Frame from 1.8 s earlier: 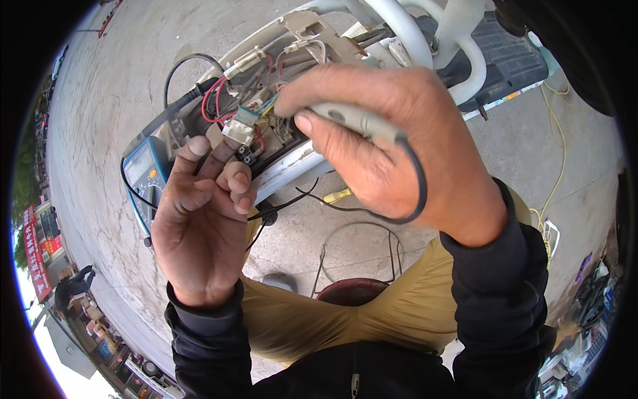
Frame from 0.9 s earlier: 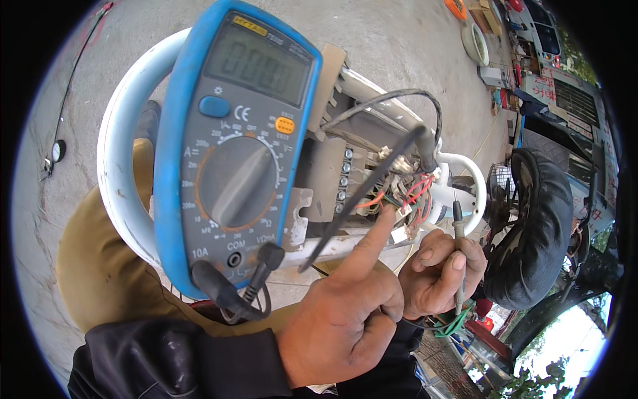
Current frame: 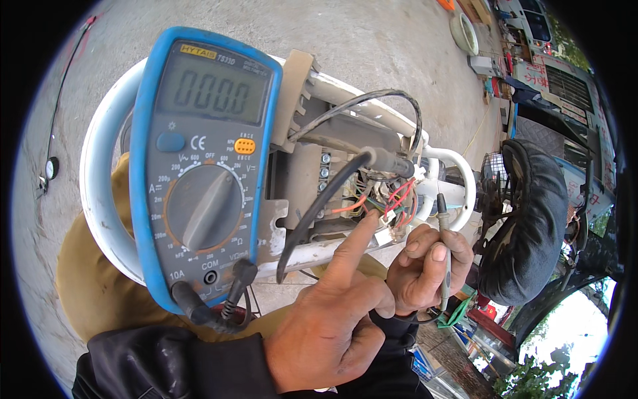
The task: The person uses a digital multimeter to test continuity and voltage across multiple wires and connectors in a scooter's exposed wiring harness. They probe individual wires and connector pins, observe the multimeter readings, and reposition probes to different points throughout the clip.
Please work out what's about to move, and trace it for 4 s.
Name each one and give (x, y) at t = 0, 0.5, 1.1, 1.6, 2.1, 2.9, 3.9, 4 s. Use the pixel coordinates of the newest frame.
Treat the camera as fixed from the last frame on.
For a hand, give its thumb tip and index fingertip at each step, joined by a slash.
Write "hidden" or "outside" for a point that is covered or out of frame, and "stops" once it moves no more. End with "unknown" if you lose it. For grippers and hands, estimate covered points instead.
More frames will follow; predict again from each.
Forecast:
grey multimeter test probe: (445, 243) (441, 248) (435, 255) (425, 260) (418, 270) (405, 292) (396, 323) (397, 324)
wiring harness with white connectors: (395, 196) (388, 198) (382, 204) (378, 208) (370, 209) (359, 213) (336, 227) (336, 227)
left hand: (363, 318)/(381, 318) (352, 323)/(373, 322) (341, 332)/(361, 331) (336, 338)/(356, 337) (328, 339)/(354, 332) (320, 329)/(347, 299) (277, 318)/(286, 227) (276, 319)/(285, 220)
right hand: (438, 250)/(450, 231) (430, 252)/(444, 237) (424, 262)/(439, 244) (422, 271)/(426, 246) (442, 296)/(418, 253) (417, 316)/(395, 269) (368, 319)/(370, 292) (365, 321)/(369, 294)

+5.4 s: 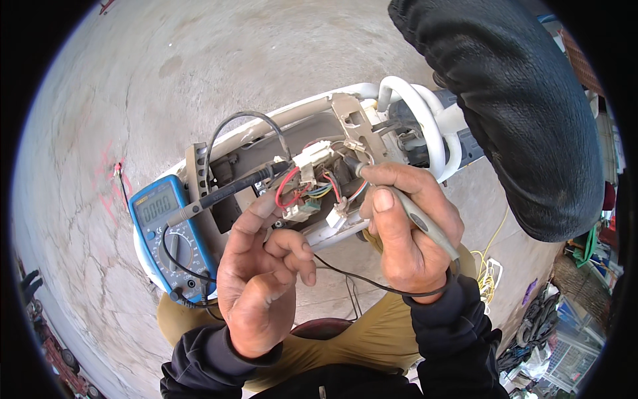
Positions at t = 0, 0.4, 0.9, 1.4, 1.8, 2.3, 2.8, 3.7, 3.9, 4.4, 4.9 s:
grey multimeter test probe: (407, 204) (374, 228) (337, 237) (370, 229) (381, 206) (402, 182) (391, 162) (366, 144) (367, 145) stops
wiring harness with white connectors: (311, 183) (295, 186) (283, 187) (282, 187) (285, 183) (298, 177) (338, 168) (340, 160) (340, 162) (334, 163) (326, 170)
left hand: (280, 279)/(269, 191) (254, 276)/(241, 190) (250, 270)/(238, 196) (246, 269)/(234, 195) (248, 268)/(236, 192) (255, 263)/(245, 181) (316, 237)/(305, 176) (330, 232)/(316, 173) (328, 231)/(317, 177) (327, 235)/(326, 183) (309, 251)/(297, 173)
right hand: (382, 192)/(368, 170) (347, 215)/(342, 188) (321, 246)/(311, 205) (341, 218)/(339, 182) (354, 196)/(338, 166) (376, 167)/(349, 142) (371, 153)/(372, 136) (351, 148)/(355, 125) (350, 147)/(354, 124) (347, 147)/(353, 125) (348, 156)/(350, 129)

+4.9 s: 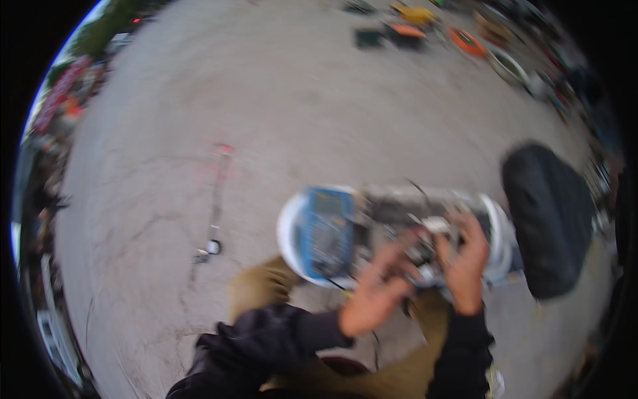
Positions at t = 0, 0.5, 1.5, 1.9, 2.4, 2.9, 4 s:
grey multimeter test probe: (454, 235) (460, 235) (466, 247) stops
right hand: (442, 236)/(449, 218) (443, 231)/(454, 213) (450, 240)/(462, 221) stops

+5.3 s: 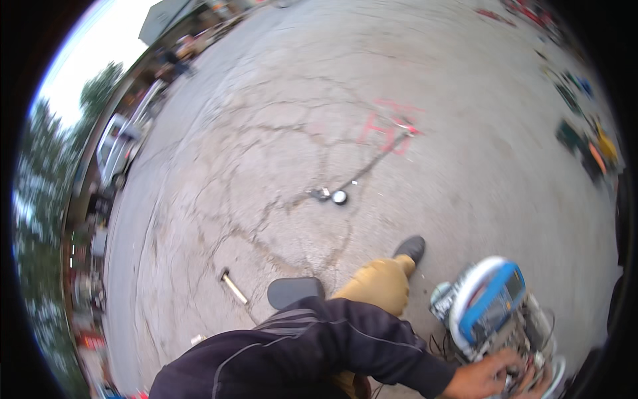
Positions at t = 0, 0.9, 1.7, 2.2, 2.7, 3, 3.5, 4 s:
grey multimeter test probe: hidden hidden hidden hidden (523, 337) (521, 343) (523, 367) (521, 374)
wiring harness with white connectors: (526, 367) hidden hidden (515, 354) (512, 318) stops
left hand: (501, 388)/(520, 368) (497, 386)/(515, 366) (497, 385)/(512, 368) (486, 376)/(510, 356) (481, 334)/(503, 313) (474, 334)/(500, 313) (473, 338)/(501, 310) (473, 343)/(504, 309)
right hand: (530, 370)/(544, 362) (529, 351)/(543, 346) (522, 368)/(534, 366) (518, 358)/(533, 351) (520, 324)/(534, 317) (520, 331)/(531, 322) (520, 353)/(533, 342) (521, 366)/(525, 352)

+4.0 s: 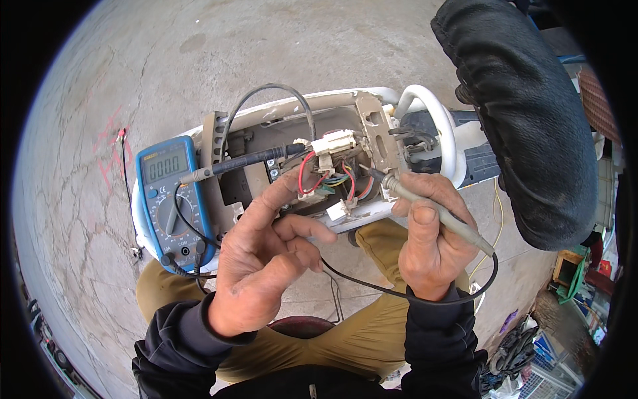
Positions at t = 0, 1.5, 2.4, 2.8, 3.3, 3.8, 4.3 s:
wiring harness with white connectors: (328, 168) (348, 169) stops
left hand: (296, 256)/(299, 170) (316, 255)/(319, 171) stops
right hand: (411, 208)/(404, 175) (407, 207)/(399, 190) stops

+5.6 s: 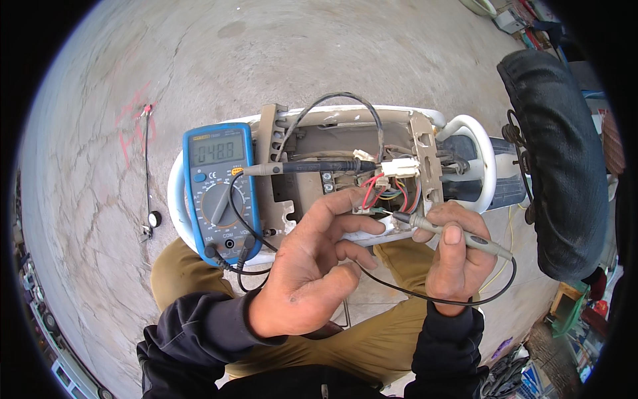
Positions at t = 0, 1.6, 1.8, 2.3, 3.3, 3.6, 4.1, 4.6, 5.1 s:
grey multimeter test probe: (454, 234) (455, 234) (466, 234) (468, 226) (453, 239) (459, 234) (455, 225) (450, 226) (461, 242)
left hand: (351, 267)/(365, 190) (350, 271)/(366, 193) (349, 270)/(364, 192) (345, 272)/(355, 188) (348, 284)/(369, 205) (353, 292)/(379, 210) (347, 291)/(345, 189) (349, 284)/(361, 204) (354, 270)/(369, 201)
right hand: (448, 227)/(432, 213) (442, 233)/(433, 214) (458, 226)/(447, 210) (459, 224)/(452, 193) (438, 239)/(429, 214) (447, 232)/(437, 210) (444, 222)/(438, 193) (439, 224)/(433, 194) (435, 228)/(436, 220)

